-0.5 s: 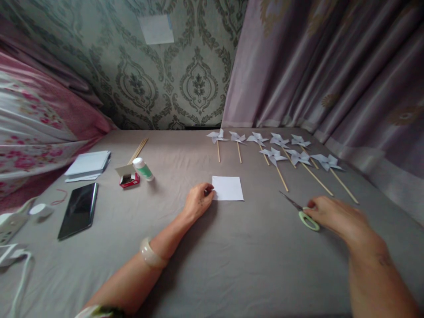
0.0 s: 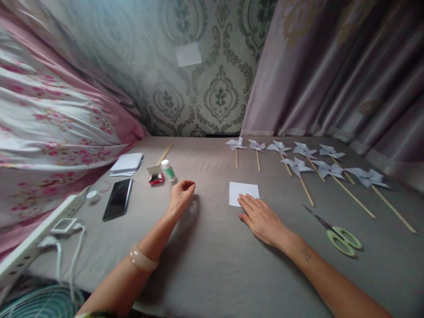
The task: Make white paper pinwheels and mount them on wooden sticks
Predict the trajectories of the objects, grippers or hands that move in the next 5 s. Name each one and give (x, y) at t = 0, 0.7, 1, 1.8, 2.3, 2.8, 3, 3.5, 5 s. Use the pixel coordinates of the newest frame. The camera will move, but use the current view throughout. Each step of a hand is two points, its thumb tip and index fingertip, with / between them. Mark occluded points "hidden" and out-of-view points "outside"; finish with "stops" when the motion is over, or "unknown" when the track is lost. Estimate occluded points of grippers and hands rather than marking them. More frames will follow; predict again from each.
green and white glue stick: (169, 171) (160, 172) (168, 172) (240, 186) (256, 177) (254, 180) (249, 182) (240, 180) (241, 181)
left hand: (196, 186)/(197, 185) (170, 174)/(164, 172) (178, 174)/(174, 176) (243, 194)/(235, 187) (230, 190)/(232, 188) (232, 200)/(235, 201) stops
right hand: (236, 213)/(232, 199) (238, 210)/(232, 200) (241, 204)/(236, 195) (244, 198)/(243, 189) (260, 189)/(259, 184) (262, 181)/(263, 175) (253, 179)/(254, 172) (243, 181)/(242, 173) (244, 182)/(245, 176)

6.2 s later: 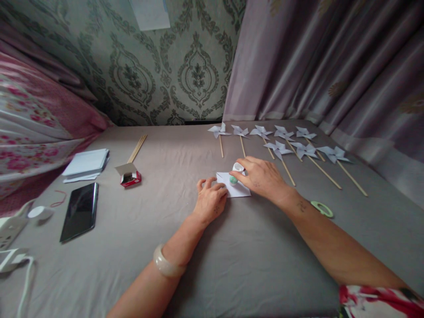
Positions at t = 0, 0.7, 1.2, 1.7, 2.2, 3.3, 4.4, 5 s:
green and white glue stick: (237, 174) (237, 177) (239, 176) (237, 175) (237, 177) (236, 175) (277, 166) (270, 169)
left hand: (226, 195)/(228, 195) (226, 195)/(228, 195) (225, 195)/(228, 195) (225, 194)/(229, 195) (225, 195)/(229, 195) (225, 194)/(229, 195) (219, 190)/(224, 187) (222, 190)/(225, 189)
right hand: (233, 173)/(237, 170) (238, 174)/(235, 170) (235, 174)/(236, 171) (233, 174)/(235, 169) (237, 175)/(229, 170) (234, 173)/(237, 171) (263, 178)/(264, 171) (263, 178)/(266, 172)

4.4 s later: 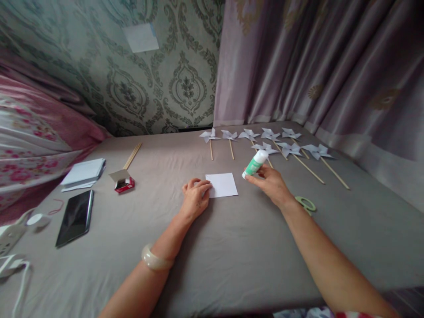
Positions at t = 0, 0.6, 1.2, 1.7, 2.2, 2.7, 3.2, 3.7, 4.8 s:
left hand: (208, 191)/(213, 188) (210, 191)/(213, 190) (210, 194)/(214, 192) (210, 192)/(213, 192) (210, 194)/(214, 194) (215, 195)/(216, 199) (214, 196)/(217, 197) stops
right hand: (245, 176)/(248, 170) (249, 177)/(252, 172) (250, 183)/(256, 177) (221, 200)/(220, 193) (221, 197)/(220, 199) (223, 194)/(222, 198) (224, 189)/(221, 192) (224, 189)/(224, 186) (223, 188)/(220, 189)

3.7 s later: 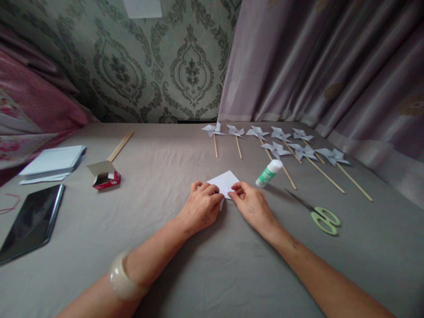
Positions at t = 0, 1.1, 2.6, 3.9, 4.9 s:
left hand: (219, 201)/(224, 202) (219, 201)/(226, 200) (213, 195)/(220, 194) stops
right hand: (231, 192)/(230, 189) (230, 191)/(226, 191) (237, 193)/(224, 191) (239, 183)/(227, 177) (236, 204)/(232, 195)

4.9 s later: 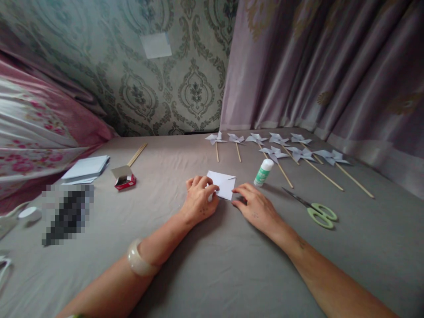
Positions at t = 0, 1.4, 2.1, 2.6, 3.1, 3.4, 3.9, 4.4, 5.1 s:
left hand: (213, 193)/(219, 190) (226, 199)/(223, 201) (229, 209)/(224, 212) (227, 209)/(224, 208) (225, 209)/(228, 202) (225, 208)/(229, 200) (225, 208)/(230, 201) (225, 208)/(229, 201) (234, 207)/(228, 204)
right hand: (235, 200)/(231, 193) (229, 195)/(226, 197) (231, 202)/(228, 206) (232, 192)/(230, 191) (232, 192)/(231, 191) (231, 192)/(230, 192) (231, 194)/(230, 196) (231, 193)/(228, 196) (234, 196)/(231, 200)

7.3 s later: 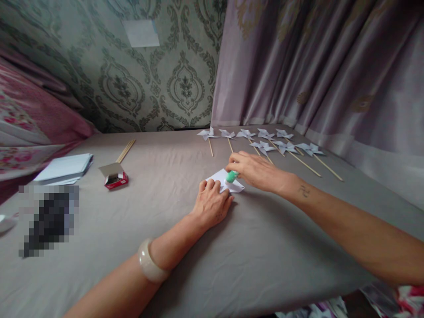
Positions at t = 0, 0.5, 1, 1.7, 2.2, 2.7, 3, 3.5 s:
green and white glue stick: (233, 176) (228, 178) (226, 180) (229, 175) (263, 147) (266, 163) stops
left hand: (233, 198)/(228, 194) (234, 198)/(228, 195) (233, 198)/(228, 194) (234, 199)/(228, 195) (230, 196)/(227, 195) (230, 197)/(221, 197) (225, 196)/(219, 198) (217, 190)/(216, 192)
right hand: (234, 175)/(231, 176) (229, 178)/(228, 179) (226, 181)/(226, 181) (232, 173)/(229, 174) (265, 146)/(253, 153) (256, 171)/(262, 170) (260, 181)/(266, 182) (247, 189)/(239, 184)

